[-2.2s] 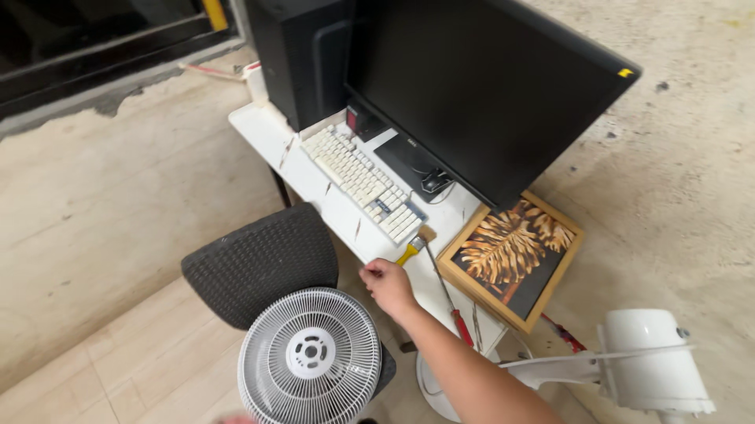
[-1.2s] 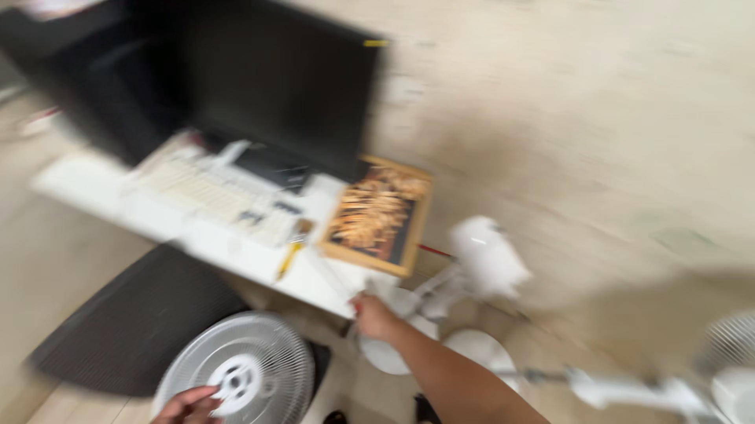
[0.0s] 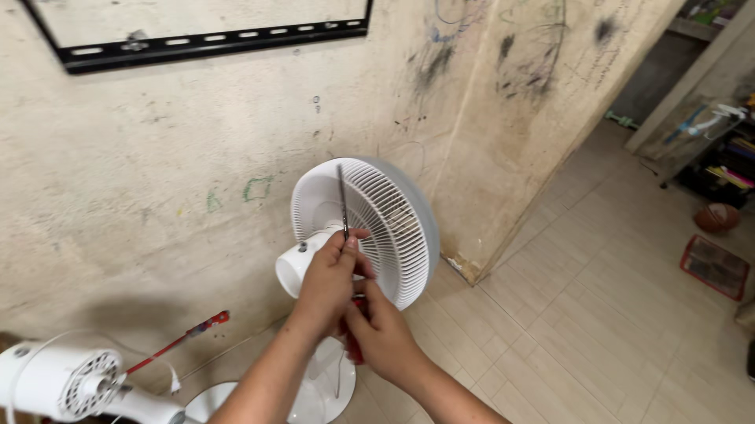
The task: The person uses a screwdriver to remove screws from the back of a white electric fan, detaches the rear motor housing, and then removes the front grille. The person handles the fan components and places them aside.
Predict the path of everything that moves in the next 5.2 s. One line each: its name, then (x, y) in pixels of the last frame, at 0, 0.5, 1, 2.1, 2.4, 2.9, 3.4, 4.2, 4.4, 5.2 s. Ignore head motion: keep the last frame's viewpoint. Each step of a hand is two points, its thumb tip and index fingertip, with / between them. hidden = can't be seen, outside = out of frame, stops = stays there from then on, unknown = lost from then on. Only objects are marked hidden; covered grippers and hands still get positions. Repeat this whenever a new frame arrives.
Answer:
long red-handled screwdriver: (348, 253) (295, 226) (344, 223) (328, 228) (329, 228) (333, 232) (334, 229) (344, 227) (348, 233) (360, 234)
white pedestal fan with grey-rimmed grille: (333, 257) (333, 257) (333, 257) (354, 265) (354, 266) (355, 267) (357, 265) (361, 264) (362, 263) (370, 263)
left hand: (355, 237)/(369, 234) (300, 221)/(310, 219) (347, 184)/(353, 189) (367, 219)/(408, 182) (367, 221)/(410, 183) (370, 222)/(411, 184) (371, 222)/(412, 184) (375, 222)/(416, 189) (376, 219)/(417, 187) (380, 218)/(419, 185)
right hand: (345, 306)/(342, 299) (413, 235)/(407, 232) (331, 241)/(330, 236) (320, 227)/(314, 232) (321, 229)/(316, 234) (324, 235)/(321, 238) (324, 235)/(324, 233) (333, 231)/(332, 230) (327, 235)/(341, 235) (345, 233)/(347, 233)

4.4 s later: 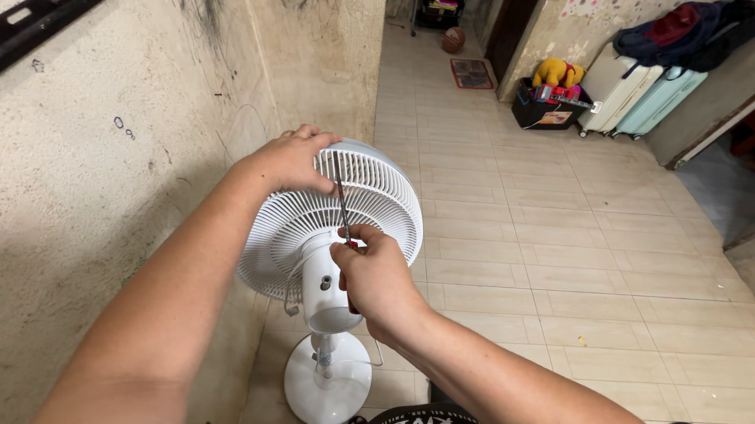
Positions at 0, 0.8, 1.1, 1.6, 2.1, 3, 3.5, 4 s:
long red-handled screwdriver: (346, 226) (358, 217) (362, 201) (349, 203) (335, 198) (279, 235) (197, 237) (223, 221)
white pedestal fan with grey-rimmed grille: (322, 253) (330, 245) (331, 246) (325, 249) (301, 267) (282, 313) (280, 325) (200, 361)
left hand: (331, 196)/(338, 136) (334, 192)/(337, 133) (333, 189)/(335, 133) (334, 195)/(335, 136) (260, 193)/(244, 167) (305, 330)/(283, 303) (301, 334)/(279, 316) (262, 391)/(241, 387)
right hand: (332, 246)/(335, 236) (347, 228)/(342, 228) (376, 235)/(374, 235) (358, 245)/(360, 198) (345, 225)/(338, 195) (306, 240)/(280, 247) (226, 242)/(197, 253) (247, 220)/(217, 240)

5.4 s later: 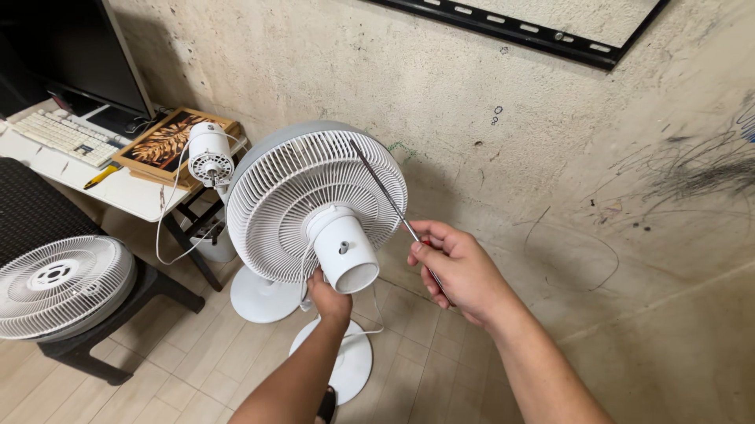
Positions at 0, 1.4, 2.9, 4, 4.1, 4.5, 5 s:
long red-handled screwdriver: (406, 224) (401, 159) (391, 123) (376, 119) (376, 124) (383, 137) (382, 127)
white pedestal fan with grey-rimmed grille: (334, 232) (353, 195) (349, 177) stops
left hand: (342, 273)/(322, 263) (360, 246)/(345, 236) (345, 127)/(325, 82) stops
right hand: (416, 247)/(406, 228) (406, 174)/(404, 165) (398, 129)/(392, 129) (392, 149)/(387, 130) (394, 150)/(390, 128) (391, 155)/(397, 156) (384, 150)/(402, 140)

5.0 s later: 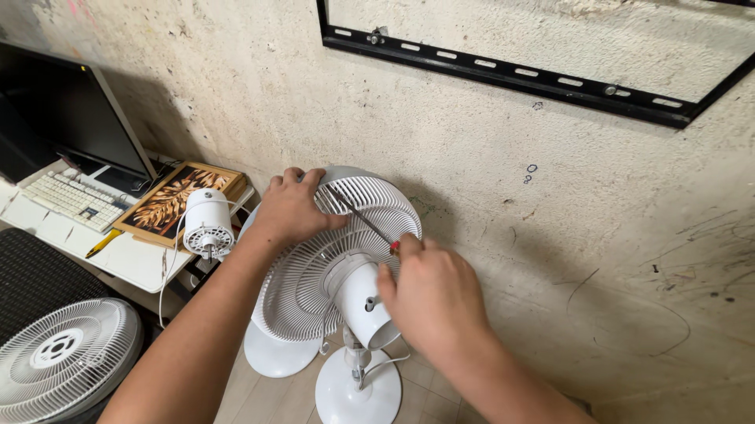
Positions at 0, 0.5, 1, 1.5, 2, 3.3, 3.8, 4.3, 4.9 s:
long red-handled screwdriver: (385, 238) (388, 236) (384, 232) (390, 237) (383, 237) (385, 226) (390, 224) (383, 222) (387, 227)
right hand: (388, 269)/(410, 250) (412, 264)/(411, 226) (406, 263)/(395, 228) (406, 265)/(417, 254) (416, 285)/(405, 258) (415, 261)/(405, 239) (404, 261)/(416, 238) (402, 247)/(397, 213) (410, 261)/(411, 236)

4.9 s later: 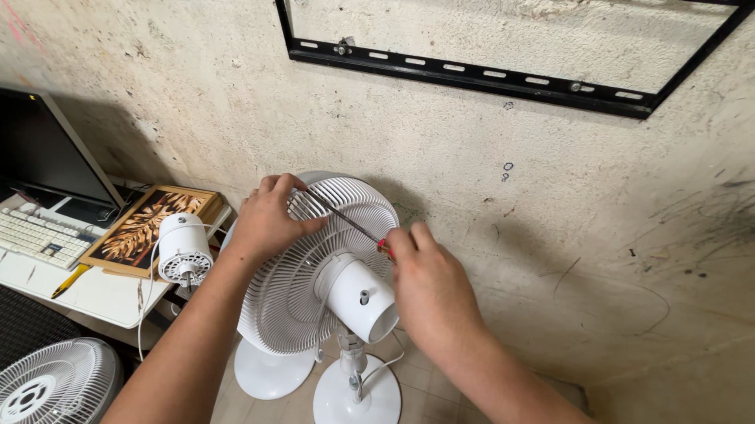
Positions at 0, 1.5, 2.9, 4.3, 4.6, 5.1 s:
long red-handled screwdriver: (372, 238) (381, 237) (385, 248) (369, 256) stops
left hand: (324, 227)/(301, 190) (328, 230)/(306, 190) (328, 231)/(307, 191) (320, 210)/(301, 186) (318, 205)/(301, 188) (301, 201)/(300, 187)
right hand: (398, 269)/(396, 245) (416, 274)/(409, 241) (401, 267)/(404, 257) (383, 278)/(385, 271) (379, 279)/(374, 290) (380, 282)/(372, 288)

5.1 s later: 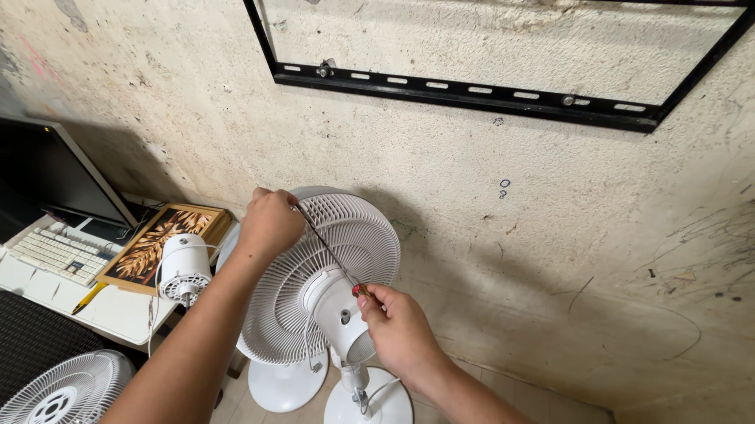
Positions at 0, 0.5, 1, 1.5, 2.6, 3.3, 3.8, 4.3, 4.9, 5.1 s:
long red-handled screwdriver: (347, 274) (343, 278) (336, 262) (342, 267) (340, 267) (339, 280) (343, 286) (348, 276) (377, 290) (446, 274)
white pedestal fan with grey-rimmed grille: (330, 293) (327, 296) (325, 291) (328, 290) (330, 292) (325, 302) (329, 306) (330, 306) (335, 296) (329, 309)
left hand: (290, 218)/(293, 203) (289, 219)/(290, 202) (282, 216)/(284, 195) (296, 223)/(291, 195) (294, 199)/(293, 200) (286, 197)/(281, 203) (289, 199)/(282, 208) (289, 200)/(284, 209) (255, 192)/(273, 204) (245, 224)/(252, 229)
right hand: (360, 300)/(354, 306) (345, 313)/(348, 305) (349, 278)/(345, 276) (351, 275)/(347, 280) (350, 280)/(343, 289) (342, 312)/(355, 294) (358, 325)/(361, 298) (373, 318)/(369, 288) (390, 309)/(389, 290) (453, 299)/(457, 282)

